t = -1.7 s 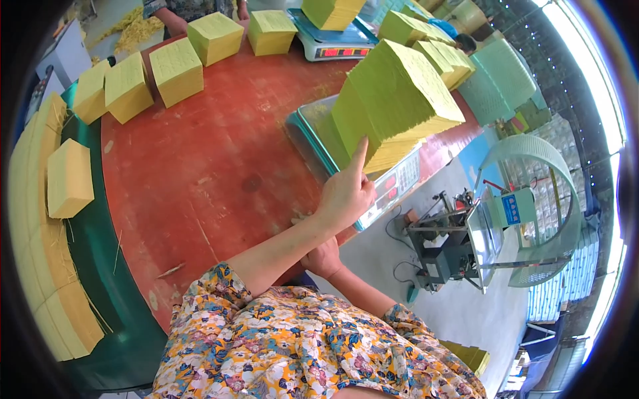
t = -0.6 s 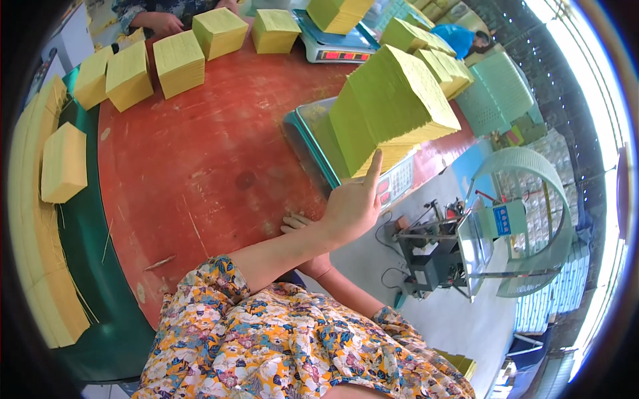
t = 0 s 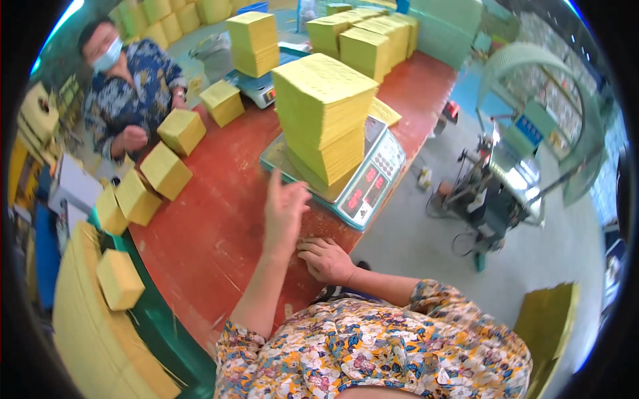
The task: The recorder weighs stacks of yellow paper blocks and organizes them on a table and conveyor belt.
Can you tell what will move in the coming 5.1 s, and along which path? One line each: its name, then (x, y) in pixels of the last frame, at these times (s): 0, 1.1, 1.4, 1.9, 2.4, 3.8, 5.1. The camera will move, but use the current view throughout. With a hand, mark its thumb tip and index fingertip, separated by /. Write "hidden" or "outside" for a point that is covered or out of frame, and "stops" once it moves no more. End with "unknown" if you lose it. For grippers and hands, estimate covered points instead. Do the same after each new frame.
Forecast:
yellow paper block: (323, 100) (317, 99) (295, 127) (291, 129) (282, 133) (295, 109) (271, 220)
left hand: (300, 187)/(281, 170) (310, 89)/(288, 72) (306, 100)/(278, 86) (301, 97)/(260, 96) (291, 109)/(244, 109) (344, 112)/(322, 93) (334, 304)/(316, 275)
right hand: (310, 263)/(303, 256) (329, 94)/(316, 94) (300, 103)/(289, 109) (292, 105)/(283, 114) (286, 106)/(281, 110) (291, 68)/(274, 90) (302, 216)/(274, 232)

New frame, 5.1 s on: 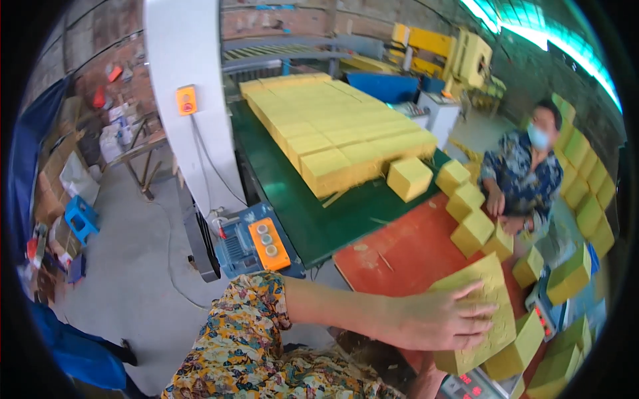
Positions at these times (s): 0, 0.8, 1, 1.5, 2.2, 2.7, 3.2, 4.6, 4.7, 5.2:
yellow paper block: (477, 314) (468, 325) (484, 333) (549, 330) (542, 334) (542, 331) stops
left hand: (453, 346)/(481, 332) (438, 332)/(433, 301) (444, 353)/(458, 308) (557, 285)/(552, 286) (557, 302)/(548, 308) (546, 300)/(532, 310) (443, 133)/(420, 123) outside outside (434, 362)/(431, 362)
right hand: (472, 336)/(464, 317) (473, 343)/(467, 325) (491, 353)/(489, 333) (540, 345)/(539, 334) (530, 350)/(531, 341) (520, 365)/(525, 355) (514, 396)/(523, 387) outside outside outside

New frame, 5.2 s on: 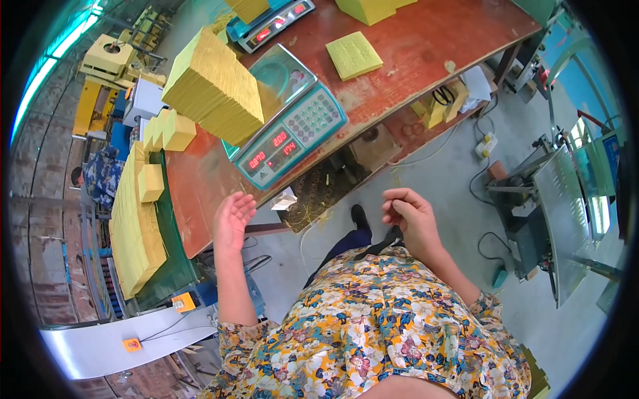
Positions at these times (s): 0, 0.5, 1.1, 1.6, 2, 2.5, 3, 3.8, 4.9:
yellow paper block: (203, 80) (203, 80) (228, 64) (233, 62) (229, 66) (220, 69) (220, 66) (219, 67) (202, 78)
yellow paper block: (237, 117) (237, 117) (269, 111) (279, 113) (273, 113) (270, 108) (262, 109) (264, 106) (239, 114)
left hand: (229, 198)/(240, 194) (175, 119)/(194, 111) (201, 87)/(225, 72) (217, 86)/(226, 75) (217, 93)/(206, 88) (211, 105)/(209, 93) (204, 98)/(210, 82) (202, 107)/(209, 90) (291, 91)/(294, 75)
right hand: (395, 203)/(386, 195) (351, 119)/(340, 109) (260, 36)/(265, 45) (275, 30)/(278, 38) (281, 34)/(281, 42) (298, 52)/(296, 55) (287, 65)/(284, 66) (286, 58)/(281, 60) (423, 78)/(403, 74)

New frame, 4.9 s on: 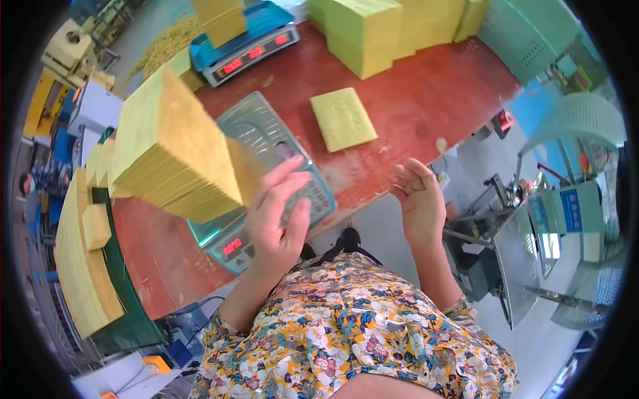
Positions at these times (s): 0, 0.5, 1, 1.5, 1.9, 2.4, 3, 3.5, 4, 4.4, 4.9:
thin bundle of yellow paper sheets: (342, 119) (343, 113) (342, 113) (342, 113) (343, 111) (373, 156) (395, 144) (384, 140) (389, 135) (373, 139) (111, 107)
left hand: (299, 199)/(304, 176) (348, 148)/(346, 129) (341, 141)/(338, 136) (343, 150)/(343, 136) (342, 140)/(341, 133) (380, 198)/(377, 177) (369, 154)/(361, 134) (363, 152)/(360, 138) (365, 149)/(356, 144) (347, 153)/(343, 158) (91, 111)/(101, 113)
right hand: (431, 175)/(408, 163) (438, 189)/(417, 187) (426, 179)/(407, 179) (419, 187)/(406, 185) (414, 187)/(401, 184) (391, 162)/(383, 155) (403, 151)/(399, 130) (398, 150)/(395, 129) (397, 142)/(398, 134) (400, 142)/(396, 139) (138, 67)/(147, 67)

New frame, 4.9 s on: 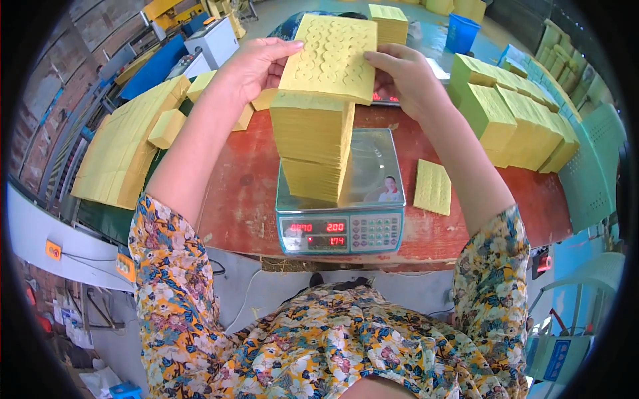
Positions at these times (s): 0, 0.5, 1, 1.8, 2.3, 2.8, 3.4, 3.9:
thin bundle of yellow paper sheets: (332, 58) (330, 77) (329, 79) (328, 78) (328, 78) (328, 78) (328, 78) (320, 93)
left hand: (302, 43)/(303, 52) (304, 68)/(304, 77) (303, 73)/(301, 80) (236, 194)/(230, 187) (226, 221)/(217, 209) (226, 220)/(215, 210) (278, 39)/(272, 58) (297, 86)/(299, 99)
right hand: (366, 53)/(363, 57) (361, 71)/(359, 73) (360, 72)/(363, 70) (455, 133)/(450, 125) (478, 208)/(479, 201) (476, 210)/(477, 201) (379, 101)/(365, 107) (361, 133)/(343, 140)

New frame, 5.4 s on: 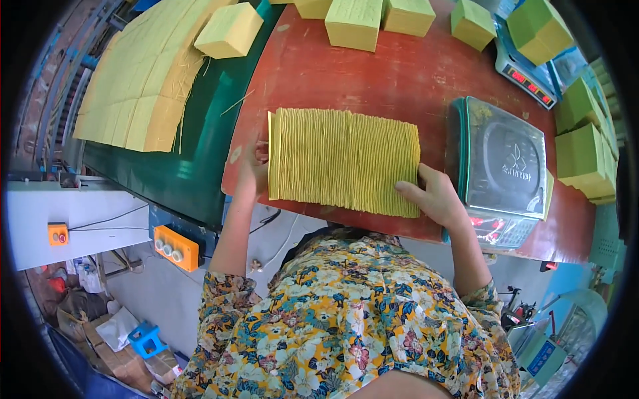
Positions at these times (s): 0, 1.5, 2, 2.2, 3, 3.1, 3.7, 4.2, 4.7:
yellow paper block: (312, 158) (310, 114) (309, 113) (315, 111) (327, 114) (328, 111) (310, 115) (311, 108) (304, 146)
yellow paper block: (384, 165) (386, 108) (394, 106) (382, 105) (404, 117) (404, 114) (398, 113) (379, 118) (372, 137)
thin bundle of yellow paper sheets: (272, 156) (271, 117) (265, 118) (280, 113) (288, 111) (289, 111) (257, 118) (273, 109) (268, 148)
left hand: (281, 155)/(265, 134) (313, 152)/(268, 110) (296, 161)/(255, 121) (317, 152)/(308, 129) (322, 161)/(314, 137) (326, 158)/(319, 138) (314, 159)/(304, 138) (296, 107)/(293, 96) (274, 122)/(288, 139)
right hand: (398, 186)/(413, 184) (429, 116)/(418, 90) (451, 105)/(433, 88) (429, 97)/(403, 87) (445, 121)/(426, 104) (435, 120)/(421, 105) (422, 128)/(411, 107) (407, 105)/(388, 108) (391, 123)/(394, 142)

